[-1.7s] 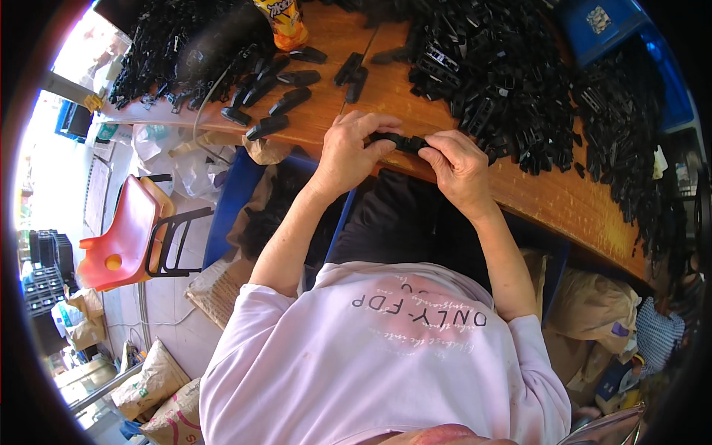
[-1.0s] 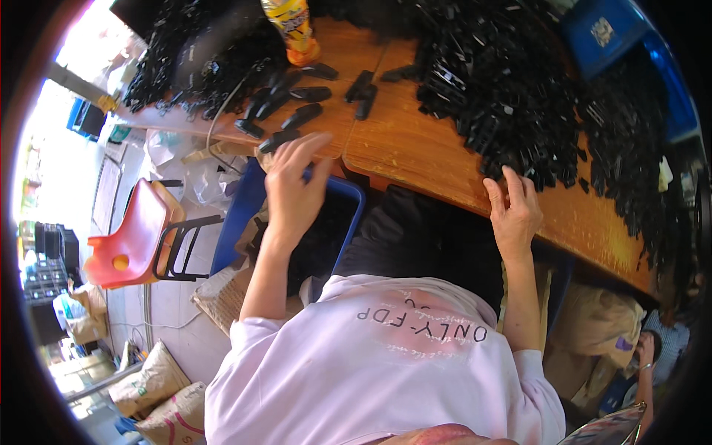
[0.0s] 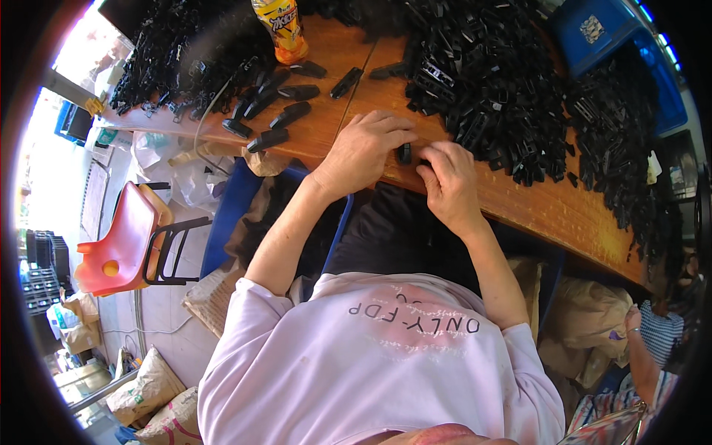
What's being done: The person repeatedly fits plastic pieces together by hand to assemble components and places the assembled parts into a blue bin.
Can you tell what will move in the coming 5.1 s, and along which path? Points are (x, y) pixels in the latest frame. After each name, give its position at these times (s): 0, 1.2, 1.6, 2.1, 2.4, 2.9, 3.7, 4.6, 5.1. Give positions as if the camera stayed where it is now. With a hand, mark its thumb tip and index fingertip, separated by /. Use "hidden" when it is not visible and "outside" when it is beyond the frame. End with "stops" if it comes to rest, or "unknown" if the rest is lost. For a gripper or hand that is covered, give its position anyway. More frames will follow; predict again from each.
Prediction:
long black plastic shell: (403, 149) (397, 147) (395, 147) (291, 188) hidden hidden hidden hidden hidden
long black plastic shell: (346, 82) (346, 82) (346, 82) (346, 82) (353, 77) (397, 122) (392, 155) hidden hidden
small black plastic insert: hidden hidden hidden hidden (464, 161) (424, 161) (418, 159) hidden hidden
left hand: (389, 139)/(409, 126) (390, 149)/(400, 134) (392, 152)/(404, 136) (316, 185)/(324, 161) (355, 97)/(355, 71) (395, 131)/(392, 110) (394, 161)/(405, 140) (320, 151)/(331, 124) (372, 77)/(371, 62)
right hand: (424, 165)/(423, 151) (429, 172)/(439, 163) (416, 161)/(426, 156) (469, 170)/(471, 156) (469, 168)/(468, 160) (430, 167)/(432, 154) (422, 167)/(427, 155) (488, 174)/(494, 160) (475, 167)/(480, 162)

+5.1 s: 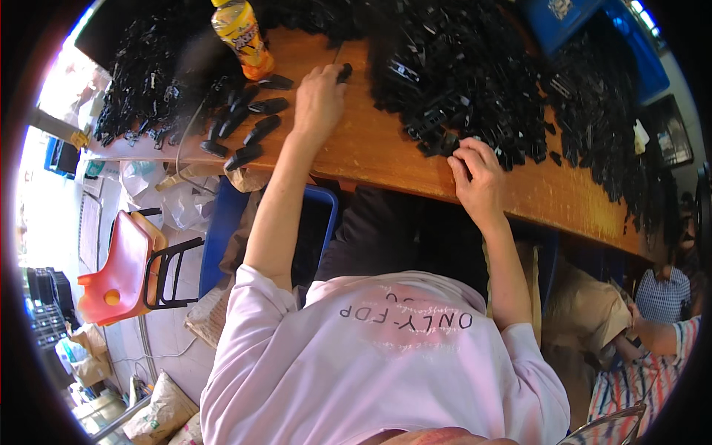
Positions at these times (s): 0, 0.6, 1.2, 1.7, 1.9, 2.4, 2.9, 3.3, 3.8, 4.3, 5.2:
long black plastic shell: (344, 73) (369, 148) (371, 152) (373, 153) (374, 159) (368, 159) hidden hidden hidden hidden hidden
small black plastic insert: hidden hidden hidden (445, 165) (447, 165) (396, 164) hidden hidden hidden hidden hidden
long black plastic shell: hidden hidden hidden hidden hidden hidden hidden hidden (358, 140) (378, 159) (370, 161)
small black plastic insert: hidden hidden hidden hidden hidden hidden hidden (460, 142) (443, 154) (400, 160) (398, 168)
left hand: (342, 82)/(340, 67) (364, 154)/(368, 134) (365, 156)/(369, 136) (361, 159)/(366, 139) (363, 162)/(369, 142) (361, 160)/(372, 144) (305, 176)/(309, 144) (411, 114)/(415, 102) (335, 139)/(341, 127) (366, 164)/(383, 149) (365, 165)/(382, 140)
right hand: (454, 159)/(458, 154) (458, 167)/(465, 154) (463, 164)/(464, 146) (459, 169)/(463, 162) (443, 168)/(450, 160) (396, 169)/(402, 160) (443, 155)/(455, 138) (452, 151)/(461, 132) (444, 157)/(448, 145) (399, 167)/(405, 155) (404, 177)/(405, 164)

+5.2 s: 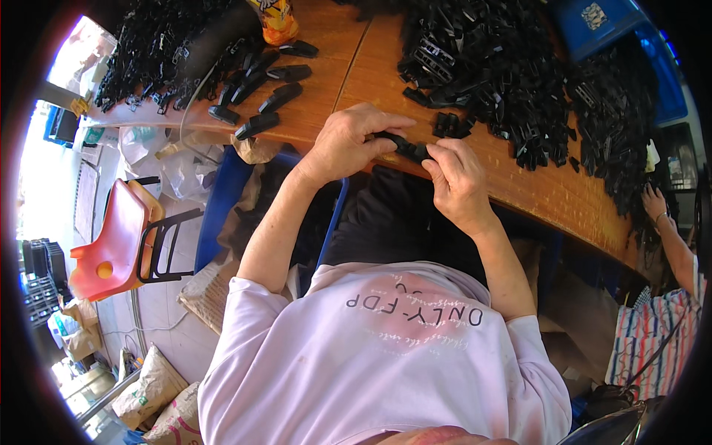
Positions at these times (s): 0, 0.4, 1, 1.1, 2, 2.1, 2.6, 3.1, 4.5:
long black plastic shell: hidden hidden hidden hidden (419, 95) (419, 95) (412, 100) (378, 136) (394, 122)
small black plastic insert: hidden hidden hidden (437, 110) (424, 120) (437, 114) (422, 136) (421, 131) (426, 123)
left hand: (387, 145)/(408, 121) (379, 142)/(396, 118) (397, 67)/(400, 52) (403, 62)/(403, 51) (396, 128)/(405, 115) (397, 131)/(405, 119) (391, 103)/(398, 96) (353, 129)/(361, 118) (391, 124)/(401, 108)
right hand: (427, 162)/(430, 149) (398, 143)/(404, 128) (447, 117)/(442, 102) (448, 123)/(442, 103) (421, 126)/(432, 120) (427, 123)/(440, 117) (421, 139)/(432, 134) (413, 134)/(424, 127) (422, 130)/(428, 117)

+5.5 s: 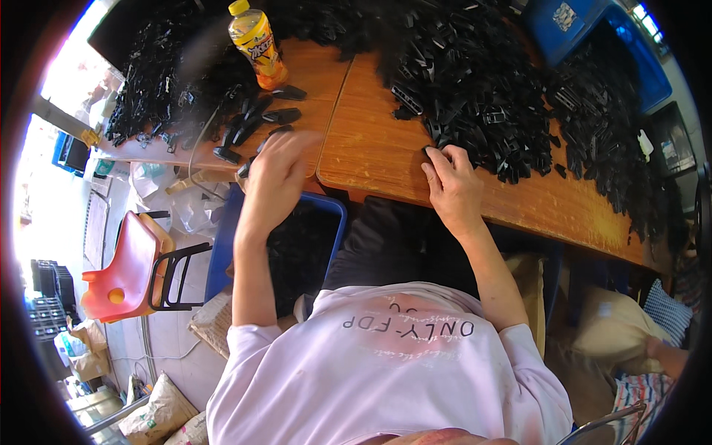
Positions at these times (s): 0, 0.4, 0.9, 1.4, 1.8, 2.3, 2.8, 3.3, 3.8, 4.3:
long black plastic shell: hidden hidden hidden hidden (407, 124) (392, 176) (377, 175) hidden hidden hidden
small black plastic insert: (428, 152) (426, 161) (425, 159) (428, 159) (434, 158) (411, 178) hidden hidden hidden hidden
long black plastic shell: hidden hidden (357, 103) (357, 103) (357, 103) (357, 103) (357, 103) (357, 103) (366, 124) (375, 147)
small black plastic insert: hidden hidden hidden hidden hidden (370, 137) (370, 137) (379, 133) (377, 159) (408, 161)
left hand: (310, 161)/(322, 135) (384, 101)/(390, 95) (393, 136)/(386, 118) (394, 125)/(402, 112) (387, 124)/(392, 109) (382, 178)/(394, 161) (371, 177)/(376, 156) (309, 151)/(313, 123) (357, 141)/(359, 121) (365, 149)/(379, 136)
right hand: (424, 167)/(429, 151) (427, 169)/(431, 156) (430, 166)/(430, 156) (425, 166)/(432, 155) (430, 165)/(436, 154) (414, 187)/(420, 175) (393, 179)/(398, 169) (382, 141)/(384, 129) (388, 172)/(382, 153) (412, 162)/(416, 156)

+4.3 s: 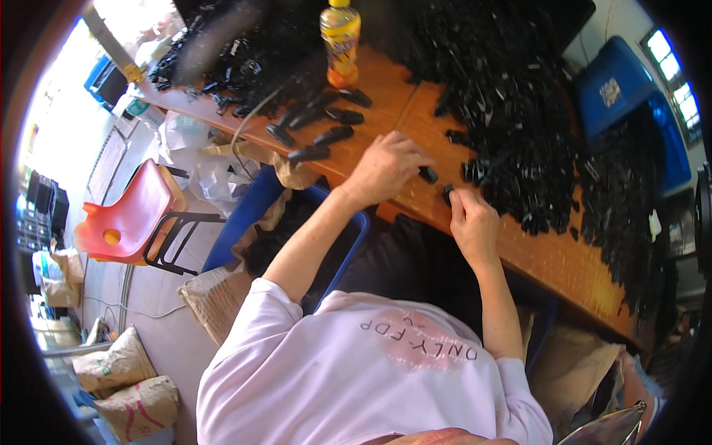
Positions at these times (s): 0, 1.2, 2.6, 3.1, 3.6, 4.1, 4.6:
long black plastic shell: (425, 171) (354, 180) hidden hidden hidden hidden hidden
long black plastic shell: hidden hidden (411, 160) (414, 176) (411, 176) hidden hidden
long black plastic shell: hidden hidden (421, 116) (421, 116) (421, 116) (421, 116) (418, 148)
small black plastic insert: hidden hidden hidden hidden hidden (471, 164) (450, 169)
left hand: (413, 171)/(429, 162) (344, 170)/(353, 147) (405, 155)/(409, 146) (407, 176)/(412, 160) (409, 187)/(422, 170) (372, 140)/(385, 124) (408, 148)/(417, 138)
right hand: (452, 195)/(456, 190) (451, 182)/(466, 167) (462, 184)/(463, 188) (440, 185)/(447, 176) (421, 189)/(430, 182) (470, 174)/(482, 165) (456, 179)/(462, 169)

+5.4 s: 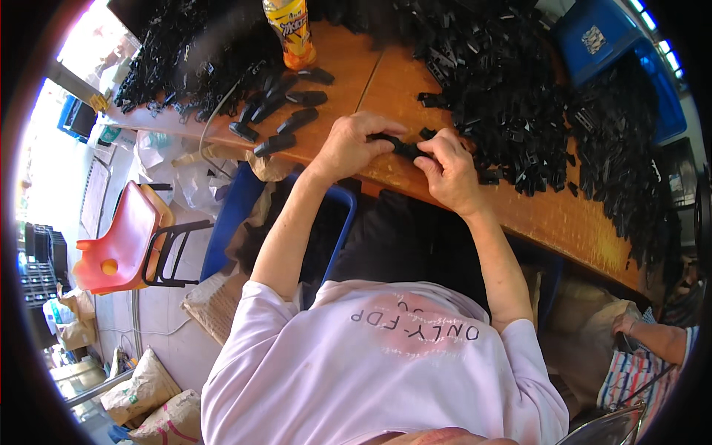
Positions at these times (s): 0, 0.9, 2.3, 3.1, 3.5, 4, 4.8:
long black plastic shell: hidden hidden hidden hidden (379, 125) (369, 137) (379, 142)
small black plastic insert: hidden (422, 134) (381, 158) (381, 158) (381, 158) hidden hidden
small black plastic insert: hidden hidden hidden (420, 148) (416, 151) (401, 127) hidden
left hand: (387, 147)/(400, 128) (418, 51)/(443, 36) (370, 110)/(375, 104) (390, 118)/(387, 104) (369, 129)/(386, 114) (361, 138)/(372, 117) (372, 142)/(378, 131)
right hand: (418, 157)/(421, 144) (423, 141)/(424, 128) (413, 148)/(419, 140) (417, 154)/(424, 140) (412, 160)/(420, 146) (399, 135)/(406, 126) (397, 148)/(399, 139)

